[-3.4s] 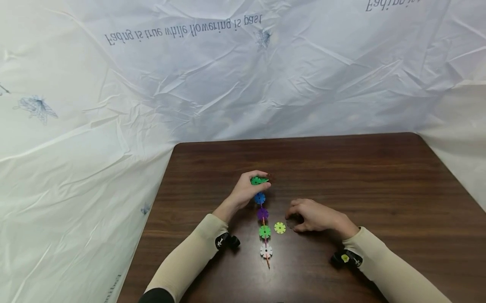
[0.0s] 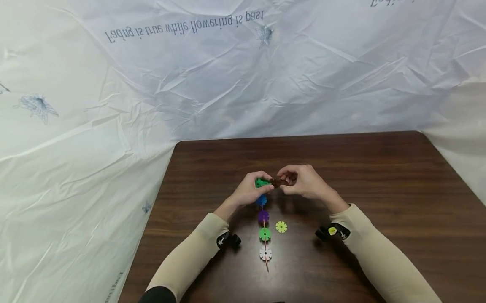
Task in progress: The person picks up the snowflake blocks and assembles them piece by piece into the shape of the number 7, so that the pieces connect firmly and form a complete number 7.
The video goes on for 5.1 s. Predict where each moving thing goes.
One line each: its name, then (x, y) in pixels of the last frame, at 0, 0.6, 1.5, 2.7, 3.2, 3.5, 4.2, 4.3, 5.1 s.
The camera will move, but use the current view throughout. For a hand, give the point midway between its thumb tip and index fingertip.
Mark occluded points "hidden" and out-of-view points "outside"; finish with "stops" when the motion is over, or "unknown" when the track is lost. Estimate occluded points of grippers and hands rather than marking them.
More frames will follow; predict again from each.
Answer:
yellow-green snowflake block: (282, 226) (282, 226) (282, 226) (281, 226) (283, 222) (284, 216) (285, 195) (285, 193) (286, 182)
right hand: (282, 184) (282, 182) (285, 195) (280, 230) (281, 225) (283, 217) (289, 194) (289, 192) (292, 180)

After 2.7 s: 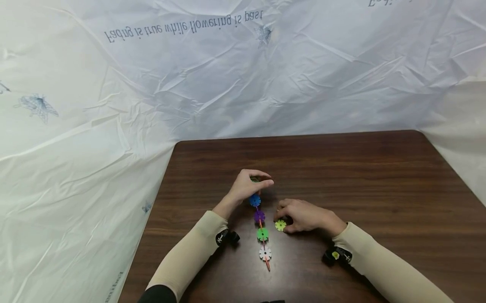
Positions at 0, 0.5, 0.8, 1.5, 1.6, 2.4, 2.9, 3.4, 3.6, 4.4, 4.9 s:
multicolored snowflake block chain: (260, 217) (260, 218) (260, 218) (260, 219) (260, 219) (262, 220) (263, 220) (266, 223) stops
yellow-green snowflake block: (280, 225) (282, 221) (283, 215) (285, 194) (285, 192) (286, 181) (286, 180) (283, 181) stops
right hand: (280, 229) (281, 224) (283, 216) (288, 193) (288, 191) (291, 179) (291, 179) (287, 179) stops

